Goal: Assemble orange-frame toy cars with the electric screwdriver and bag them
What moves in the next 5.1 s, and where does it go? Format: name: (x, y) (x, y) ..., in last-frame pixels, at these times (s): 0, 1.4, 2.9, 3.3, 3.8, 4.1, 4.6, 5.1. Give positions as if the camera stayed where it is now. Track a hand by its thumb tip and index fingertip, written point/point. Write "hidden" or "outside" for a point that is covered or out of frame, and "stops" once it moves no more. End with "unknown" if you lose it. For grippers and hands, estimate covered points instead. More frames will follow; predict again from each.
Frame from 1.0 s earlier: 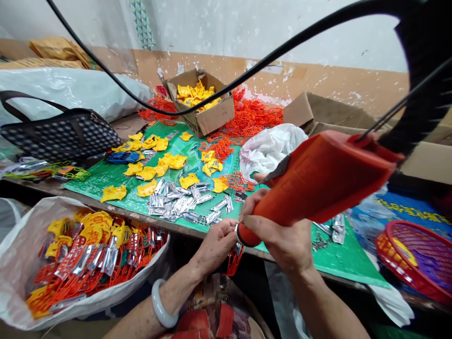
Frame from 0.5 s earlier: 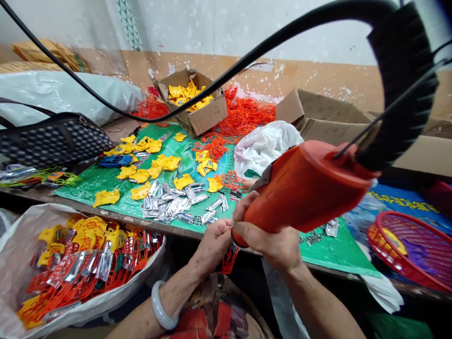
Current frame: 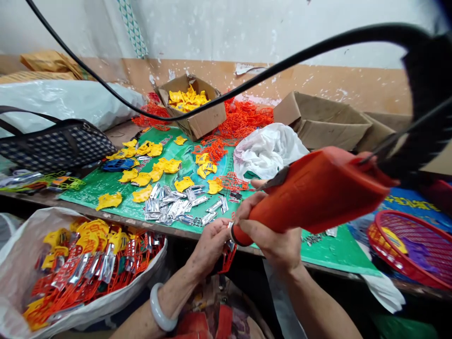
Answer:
red electric screwdriver: (314, 195) (314, 174) (303, 132) stops
orange-frame toy car: (227, 254) (207, 287) (209, 244) (215, 244) (215, 273) (217, 275) (194, 271) (191, 267)
teal car window piece: hidden hidden hidden hidden (226, 239) (231, 233) (231, 223) (231, 215)
left hand: (239, 228)/(240, 229) (210, 272)/(214, 255) (214, 249)/(219, 226) (208, 257)/(216, 229) (222, 261)/(228, 234) (216, 252)/(223, 236) (195, 250)/(200, 241) (189, 245)/(196, 236)
right hand: (239, 220)/(245, 220) (284, 169)/(296, 169) (216, 222)/(212, 220) (209, 255)/(206, 227) (217, 251)/(218, 238) (228, 238)/(228, 224) (228, 213)/(225, 210) (206, 196)/(209, 190)

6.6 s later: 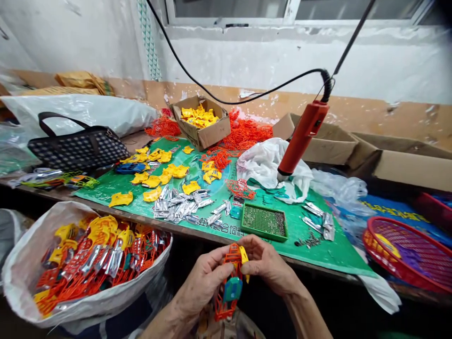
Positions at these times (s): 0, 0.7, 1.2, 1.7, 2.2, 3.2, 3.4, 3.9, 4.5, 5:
red electric screwdriver: (302, 137) (302, 137) (302, 137) (302, 137) (302, 137) (302, 137) (302, 137) (297, 147) (273, 158) (268, 160)
orange-frame toy car: (230, 284) (249, 261) (235, 259) (230, 259) (230, 261) (236, 317) (236, 300) (237, 272) (236, 266) (238, 265)
yellow car hood piece: (244, 260) (269, 272) (270, 276) (265, 274) (265, 275) (244, 271) (243, 262) (240, 242) stops
left hand: (238, 265)/(245, 247) (243, 275)/(259, 261) (255, 293)/(270, 274) (252, 292)/(268, 270) (248, 294)/(270, 274) (249, 278)/(250, 282) (247, 266)/(250, 272) (245, 246)/(248, 251) stops
right hand: (241, 274)/(238, 244) (271, 306)/(278, 244) (260, 307)/(277, 250) (253, 307)/(268, 252) (251, 305)/(265, 255) (244, 267)/(237, 252) (256, 259)/(254, 236) (288, 154)/(300, 143) (260, 171)/(266, 163) (258, 177)/(261, 179)

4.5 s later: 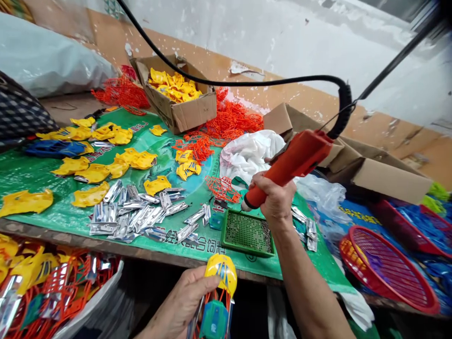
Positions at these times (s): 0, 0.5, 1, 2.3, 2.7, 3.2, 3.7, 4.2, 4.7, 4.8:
red electric screwdriver: (288, 168) (276, 171) (275, 171) hidden hidden hidden hidden hidden hidden (321, 194)
orange-frame toy car: (214, 315) (216, 311) (216, 311) (217, 334) (217, 334) (217, 334) (218, 332) (217, 332) (217, 318) (218, 317)
right hand: (255, 177)/(263, 167) (251, 184)/(254, 187) (250, 186)/(253, 187) (254, 247)/(269, 215) (251, 249)/(264, 211) (246, 256)/(253, 237) (247, 251)/(257, 221) (239, 252)/(253, 219) (273, 211)/(290, 185) (273, 195)/(284, 185)

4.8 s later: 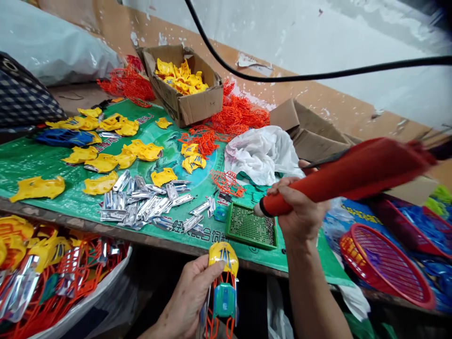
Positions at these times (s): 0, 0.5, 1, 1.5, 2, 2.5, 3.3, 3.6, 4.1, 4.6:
red electric screwdriver: (343, 179) (301, 173) (300, 174) (298, 175) (321, 175) (345, 234) (336, 234) (335, 233) (338, 245) (320, 214)
left hand: (228, 260)/(232, 266) (231, 262)/(233, 275) (229, 259)/(233, 273) (231, 256)/(229, 268) (228, 257)/(227, 274) stops
right hand: (281, 188)/(292, 179) (262, 183)/(264, 186) (261, 184)/(263, 187) (258, 185)/(261, 186) (271, 187)/(280, 174) (274, 247)/(291, 214) (269, 247)/(283, 218) (266, 245)/(282, 213) (259, 247)/(278, 215) unknown

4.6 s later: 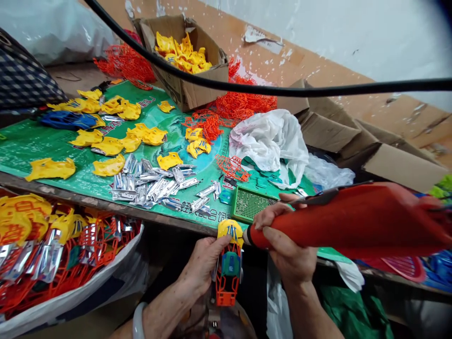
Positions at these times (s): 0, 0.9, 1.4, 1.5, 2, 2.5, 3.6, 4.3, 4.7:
red electric screwdriver: (326, 191) (307, 158) (304, 160) (304, 160) (327, 158) (329, 201) (321, 199) (349, 199) (424, 246)
orange-frame toy car: (229, 266) (233, 264) (232, 265) (232, 264) (232, 265) (232, 264) (232, 264) (231, 271) (240, 306)
yellow car hood piece: (230, 233) (231, 231) (232, 231) (232, 231) (232, 232) (230, 231) (228, 231) (232, 237) (245, 263)
left hand: (235, 234)/(235, 250) (233, 239)/(232, 245) (231, 238)/(225, 246) (231, 239)/(226, 246) (230, 239)/(227, 247) (231, 242)/(233, 250) (230, 242)/(233, 249) (235, 251)/(236, 247) (247, 287)/(249, 274)

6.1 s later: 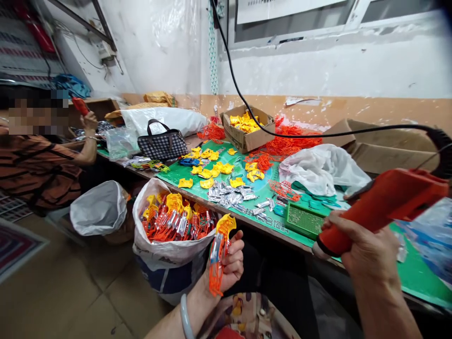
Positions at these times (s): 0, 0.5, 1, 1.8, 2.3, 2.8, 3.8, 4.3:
red electric screwdriver: (378, 209) (353, 211) (330, 213) (250, 185) (305, 193) (369, 201) (368, 178) (363, 137)
orange-frame toy car: (219, 256) (212, 255) (250, 247) (169, 223) hidden hidden hidden hidden
yellow car hood piece: (226, 226) (218, 223) (249, 225) (171, 205) hidden hidden hidden hidden
bare orange car frame: hidden hidden hidden hidden hidden hidden (289, 185) (286, 208)
left hand: (234, 238)/(240, 233) (227, 235)/(234, 230) (251, 232)/(250, 243) (175, 211)/(172, 209) (195, 194)/(189, 187) unknown

